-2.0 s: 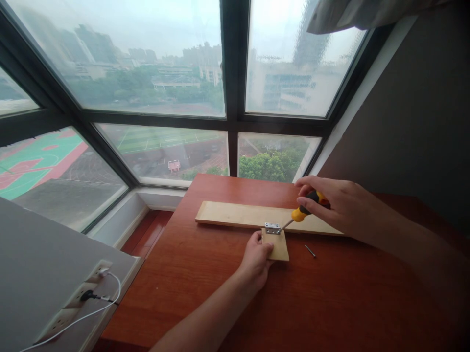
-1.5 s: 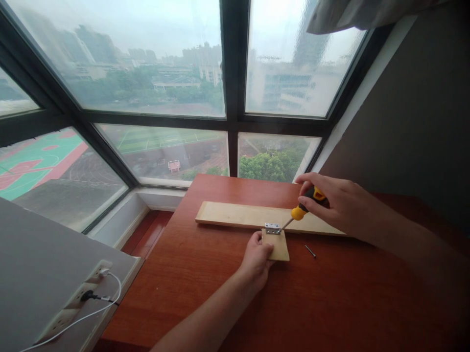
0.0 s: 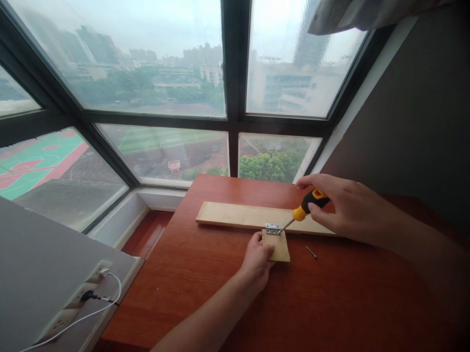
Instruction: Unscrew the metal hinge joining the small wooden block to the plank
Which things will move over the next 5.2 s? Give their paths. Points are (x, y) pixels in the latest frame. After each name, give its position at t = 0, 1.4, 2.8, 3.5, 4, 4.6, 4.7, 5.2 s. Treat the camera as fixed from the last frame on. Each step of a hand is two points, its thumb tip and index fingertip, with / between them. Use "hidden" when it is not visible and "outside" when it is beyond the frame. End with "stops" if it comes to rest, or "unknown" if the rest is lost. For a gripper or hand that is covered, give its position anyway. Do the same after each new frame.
yellow and black screwdriver: (303, 210) (302, 211) (303, 210) (304, 209) (299, 205) (332, 211) (304, 209) (286, 229)
right hand: (311, 203)/(297, 188) (303, 200)/(298, 190) (308, 203)/(294, 184) (310, 197)/(298, 178) (300, 201)/(295, 181) (307, 190)/(302, 182) (287, 212)/(291, 213) (283, 230)/(287, 235)

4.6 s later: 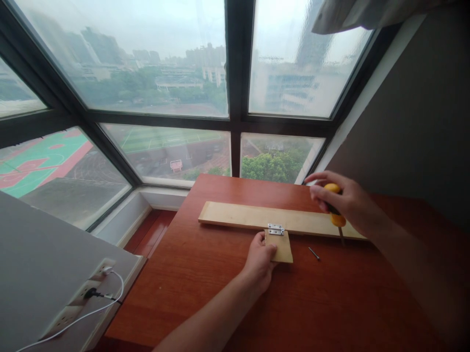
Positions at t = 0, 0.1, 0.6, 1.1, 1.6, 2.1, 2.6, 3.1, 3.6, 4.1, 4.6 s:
yellow and black screwdriver: (336, 212) (308, 210) (289, 230) (295, 225) (322, 246) (327, 251) (326, 251) (333, 239) (346, 242) (323, 219) (292, 200)
small square wooden block: (279, 247) (279, 247) (279, 248) (279, 248) (279, 247) (279, 247) (279, 247) (279, 249) (273, 252) stops
silver metal screw: (282, 233) (282, 233) (284, 231) (286, 229) (310, 250) (316, 255) stops
left hand: (279, 249)/(273, 235) (279, 250)/(273, 234) (279, 249)/(273, 234) (280, 250)/(273, 234) (280, 250)/(273, 236) (280, 250)/(274, 235) (280, 250)/(273, 235) (278, 253)/(275, 236) (275, 251)/(272, 236) (258, 221)/(261, 211) (263, 229)/(262, 212)
right hand: (311, 191)/(305, 182) (289, 212)/(293, 213) (285, 230)/(289, 235) (290, 226)/(290, 229) (313, 247)/(312, 251) (319, 252)/(315, 257) (320, 251)/(315, 254) (334, 244)/(314, 222) (332, 226)/(322, 208) (314, 198)/(318, 193) (290, 184)/(295, 181)

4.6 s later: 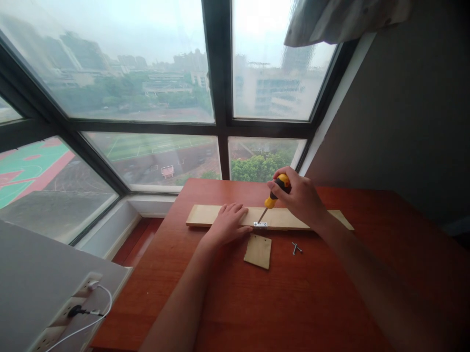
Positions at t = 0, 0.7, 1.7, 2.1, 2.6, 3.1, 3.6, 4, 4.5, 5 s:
right hand: (269, 184)/(275, 181) (265, 184)/(270, 181) (272, 186)/(279, 184) (263, 193)/(276, 190) (267, 190)/(282, 187) (278, 193)/(274, 182) (277, 193)/(271, 183) (275, 190)/(273, 189) stops

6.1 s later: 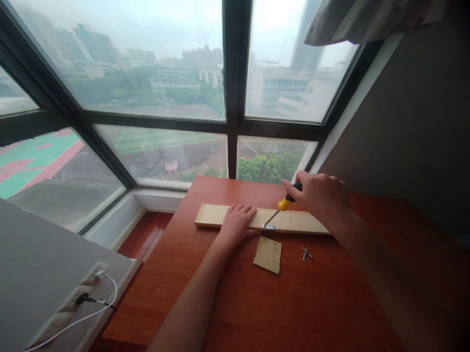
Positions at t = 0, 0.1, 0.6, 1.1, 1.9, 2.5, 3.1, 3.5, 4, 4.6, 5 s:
right hand: (286, 183)/(301, 188) (280, 185)/(289, 185) (276, 189)/(274, 182) (278, 194)/(273, 185) (277, 192)/(274, 189) (280, 199)/(271, 186) (270, 190)/(278, 189) (276, 193)/(274, 182) (276, 194)/(273, 182) (279, 188)/(281, 190) (281, 194)/(285, 194)

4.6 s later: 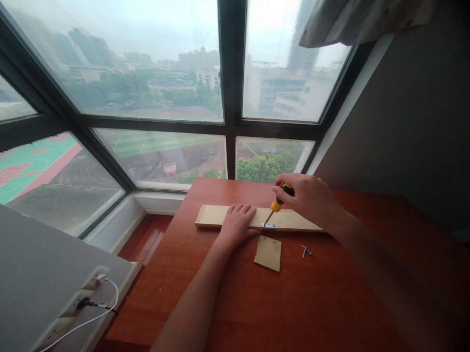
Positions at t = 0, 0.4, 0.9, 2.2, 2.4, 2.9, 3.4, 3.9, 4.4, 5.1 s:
yellow and black screwdriver: (278, 202) (280, 205) (282, 206) (277, 204) (278, 204) (277, 202) (291, 200) stops
right hand: (277, 188)/(279, 189) (279, 193)/(284, 193) (281, 194)/(291, 193) (275, 199)/(275, 181) (279, 198)/(271, 183) (279, 192)/(282, 186) (299, 191)/(296, 181) (296, 192)/(299, 187) (290, 190)/(290, 184) (285, 187)/(292, 188)

